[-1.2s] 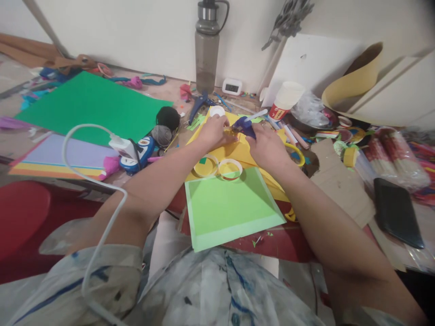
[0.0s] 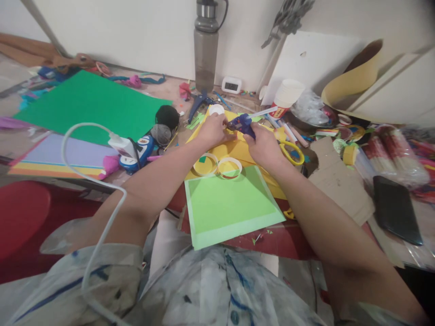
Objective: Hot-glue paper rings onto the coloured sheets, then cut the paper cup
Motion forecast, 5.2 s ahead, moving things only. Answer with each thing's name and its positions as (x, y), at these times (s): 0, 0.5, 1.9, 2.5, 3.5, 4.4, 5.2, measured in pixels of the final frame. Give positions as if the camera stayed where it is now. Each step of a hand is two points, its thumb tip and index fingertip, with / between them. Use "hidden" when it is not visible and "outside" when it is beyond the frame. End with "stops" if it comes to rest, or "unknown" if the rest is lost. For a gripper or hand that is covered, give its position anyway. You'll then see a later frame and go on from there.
blue hot glue gun: (243, 125) (241, 125) (251, 122) (250, 123) (249, 124) (246, 126) (246, 125)
right hand: (246, 136)/(244, 129) (245, 136)/(243, 128) (254, 134)/(253, 125) (254, 135)/(252, 126) (253, 135)/(250, 127) (250, 136)/(248, 130) (251, 136)/(249, 131)

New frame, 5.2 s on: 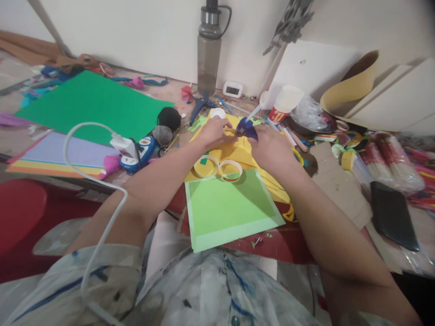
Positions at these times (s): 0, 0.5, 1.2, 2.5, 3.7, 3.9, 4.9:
blue hot glue gun: (247, 129) (248, 127) (248, 127) (260, 123) (257, 122) (256, 124) (242, 132)
small red and white paper ring: (230, 134) (230, 134) (230, 134) (230, 137) (223, 140) stops
yellow paper sheet: (233, 145) (233, 145) (233, 145) (226, 142) (230, 137) (232, 140) (229, 148)
left hand: (234, 139)/(231, 130) (235, 141)/(232, 127) (233, 140)/(230, 129) (215, 145)/(226, 127) (223, 148)/(219, 125) (221, 147)/(228, 128) (221, 146)/(225, 135)
right hand: (252, 139)/(249, 134) (252, 138)/(249, 128) (253, 139)/(252, 129) (261, 136)/(261, 124) (259, 135)/(257, 122) (258, 136)/(256, 125) (247, 143)/(243, 135)

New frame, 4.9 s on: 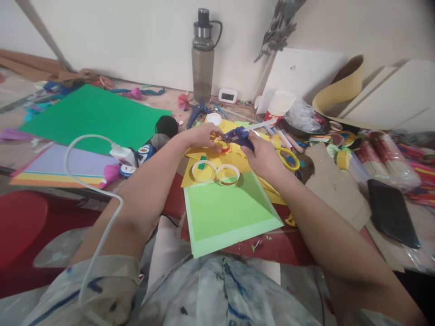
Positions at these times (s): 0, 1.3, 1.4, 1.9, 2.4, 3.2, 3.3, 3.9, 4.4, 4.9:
right hand: (243, 147)/(239, 140) (247, 149)/(242, 140) (246, 148)/(242, 140) (239, 146)/(236, 137) (240, 146)/(237, 136) (242, 147)/(239, 137) (243, 147)/(240, 138) (244, 147)/(241, 139) (248, 148)/(244, 142) (249, 145)/(247, 134)

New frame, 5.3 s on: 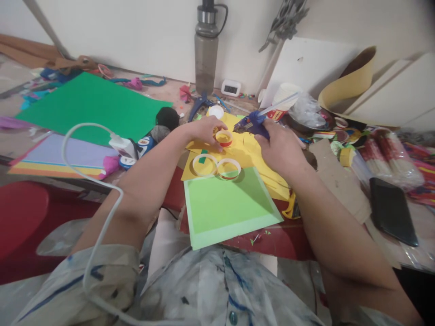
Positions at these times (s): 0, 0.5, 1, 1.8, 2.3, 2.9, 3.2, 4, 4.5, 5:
blue hot glue gun: (254, 123) (258, 119) (261, 116) (267, 111) (272, 108) (270, 110) (272, 109) (259, 132) (257, 134) (254, 136)
small red and white paper ring: (224, 139) (224, 138) (229, 142) (229, 142) (229, 142) (229, 142) (229, 142) (236, 147) stops
white round paper cup base: (215, 112) (215, 112) (218, 111) hidden hidden (203, 118) stops
yellow paper sheet: (230, 140) (231, 136) (231, 136) (231, 136) (236, 135) (237, 137) (234, 133) (227, 124) stops
left hand: (220, 150)/(226, 132) (215, 148)/(223, 129) (221, 129)/(218, 130) (230, 122)/(229, 118) (231, 132)/(234, 125) (222, 125)/(224, 123) unknown
right hand: (255, 135)/(254, 123) (261, 132)/(259, 118) (263, 130)/(260, 120) (270, 126)/(267, 116) (273, 124)/(270, 116) (271, 124)/(268, 117) (272, 124)/(270, 120) (265, 143)/(261, 134) (261, 145)/(256, 136) (259, 147)/(254, 139)

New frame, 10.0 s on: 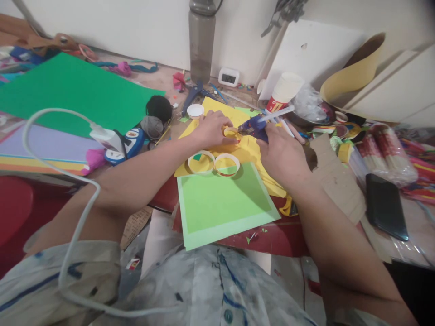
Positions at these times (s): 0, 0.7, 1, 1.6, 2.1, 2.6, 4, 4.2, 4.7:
blue hot glue gun: (256, 127) (258, 126) (257, 126) (248, 125) (246, 125) (246, 125) (252, 123) stops
small red and white paper ring: (231, 135) (231, 135) (231, 133) (231, 134) (230, 134) hidden (229, 130) (228, 128) (229, 125)
yellow paper sheet: (224, 114) (224, 114) (221, 111) (220, 112) (220, 112) (220, 112) (224, 115) (225, 115) (223, 130)

